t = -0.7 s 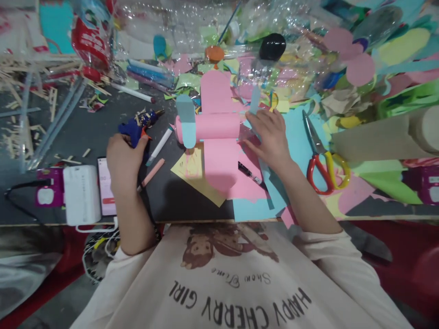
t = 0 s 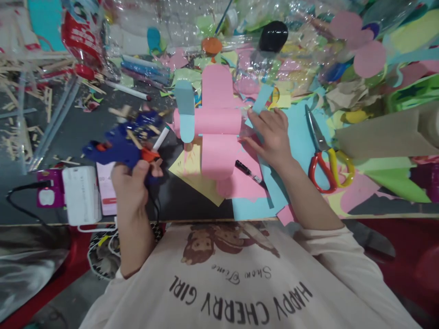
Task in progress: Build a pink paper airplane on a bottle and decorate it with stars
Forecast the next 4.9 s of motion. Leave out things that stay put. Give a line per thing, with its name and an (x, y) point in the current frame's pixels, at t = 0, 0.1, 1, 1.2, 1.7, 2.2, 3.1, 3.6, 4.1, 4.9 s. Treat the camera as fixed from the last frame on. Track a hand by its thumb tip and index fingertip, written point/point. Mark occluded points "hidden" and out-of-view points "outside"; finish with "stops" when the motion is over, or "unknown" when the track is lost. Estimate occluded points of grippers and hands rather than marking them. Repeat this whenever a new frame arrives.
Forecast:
blue hot glue gun: (125, 148) (135, 148) (200, 149) (200, 148) (190, 150) (186, 153) (176, 152) (184, 150) (177, 151) (165, 153)
right hand: (240, 139)/(240, 113) (241, 138)/(241, 113) (240, 139)/(237, 114) (241, 138)/(237, 114) (240, 139)/(238, 115) (240, 139)/(239, 115) (240, 139)/(238, 115) (240, 139)/(238, 116) (240, 140)/(239, 115) (254, 140)/(248, 139)

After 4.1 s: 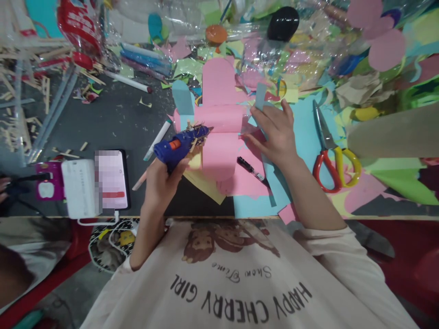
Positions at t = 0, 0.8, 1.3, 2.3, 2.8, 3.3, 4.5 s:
blue hot glue gun: (177, 146) (164, 148) (211, 127) (234, 138) stops
pink paper and bottle airplane: (220, 118) (224, 107) stops
long translucent glue stick: (53, 110) (53, 110) (53, 110) hidden hidden (101, 122) (140, 130)
right hand: (242, 135)/(242, 110) (257, 136)/(251, 135) (230, 159)/(227, 161) (220, 167)/(228, 167) (222, 165)/(229, 163) (218, 163)/(227, 163) (222, 162)/(228, 162)

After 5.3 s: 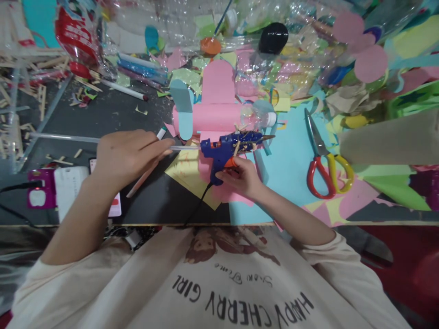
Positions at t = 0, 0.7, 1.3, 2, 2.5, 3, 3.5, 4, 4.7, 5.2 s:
blue hot glue gun: (225, 148) (228, 148) (227, 148) (223, 152) (165, 149) (192, 147) (191, 144) (174, 147) (171, 148) (107, 123)
long translucent glue stick: (117, 142) (129, 144) (130, 145) (137, 173) (71, 211) (104, 192) (109, 189) (86, 202) (83, 204) (36, 126)
left hand: (170, 151)/(172, 147) (180, 151)/(180, 149) (179, 149)/(184, 143) (236, 169)/(226, 174) (186, 161)/(186, 157) (205, 160)/(201, 170) (202, 157)/(200, 166) (189, 157)/(185, 168) (184, 159)/(188, 163) (122, 126)/(118, 131)
right hand: (212, 173)/(221, 176) (213, 172)/(223, 175) (212, 174)/(225, 175) (214, 180)/(220, 177) (244, 150)/(235, 150) (239, 142)/(228, 122) stops

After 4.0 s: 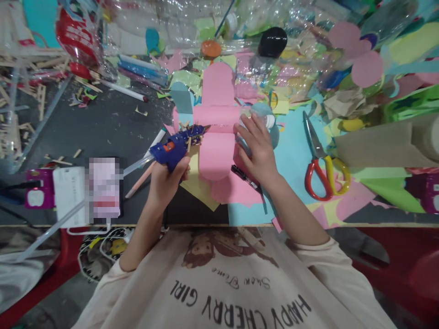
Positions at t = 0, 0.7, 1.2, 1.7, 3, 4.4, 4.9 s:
blue hot glue gun: (174, 148) (171, 149) (107, 124) hidden (128, 125) stops
light blue paper strip: hidden hidden hidden hidden (222, 145) (216, 127) (220, 126)
long translucent glue stick: (86, 203) (83, 205) (35, 126) hidden (65, 131) stops
left hand: (188, 158)/(185, 169) (184, 160)/(187, 164) (122, 126)/(118, 131) unknown
right hand: (239, 144)/(228, 125) (239, 144)/(228, 124) (239, 144)/(228, 124) (309, 135)/(299, 127) (225, 154)/(228, 158) (218, 125)/(224, 128) (232, 126)/(233, 128)

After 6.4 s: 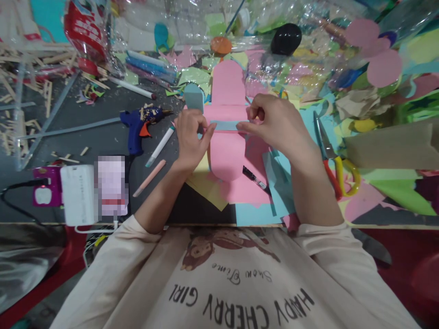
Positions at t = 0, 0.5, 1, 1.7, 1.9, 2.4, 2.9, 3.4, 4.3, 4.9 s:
left hand: (216, 125)/(205, 129) (215, 125)/(205, 128) (215, 125)/(206, 129) (215, 124)/(206, 130) (215, 125)/(206, 129) (227, 124)/(210, 135) (231, 124)/(214, 129) (217, 123)/(210, 125) (214, 124)/(209, 124) (174, 143)/(169, 141)
right hand: (239, 126)/(246, 122) (240, 125)/(248, 123) (224, 118)/(245, 111) (237, 123)/(246, 110) (242, 123)/(247, 112) (231, 125)/(240, 109) (229, 125)/(242, 108) (243, 125)/(243, 111) (242, 124)/(244, 112) (239, 126)/(241, 115)

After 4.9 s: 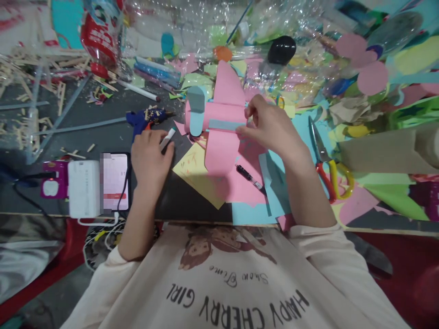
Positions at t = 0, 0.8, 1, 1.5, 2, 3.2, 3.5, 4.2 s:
white marker with teal end: (167, 138) (183, 156) (189, 164) (240, 190) (242, 203) (263, 202) (290, 195) (272, 189)
black marker: (250, 178) (250, 177) (296, 179) (298, 176) stops
translucent marker cap: hidden hidden hidden hidden hidden hidden (166, 157) (150, 167)
left hand: (176, 142)/(171, 140) (180, 164)/(178, 163) (186, 172)/(188, 174) (224, 194)/(228, 192) (222, 207)/(227, 212) (172, 176)/(181, 170) (169, 158)/(170, 145) (212, 177)/(221, 165)
right hand: (238, 128)/(240, 118) (248, 177)/(249, 179) (292, 171)/(298, 168) (221, 189)/(215, 183) (221, 199)/(209, 199) (268, 199)/(247, 189) (289, 193)/(282, 180) (264, 186)/(258, 171)

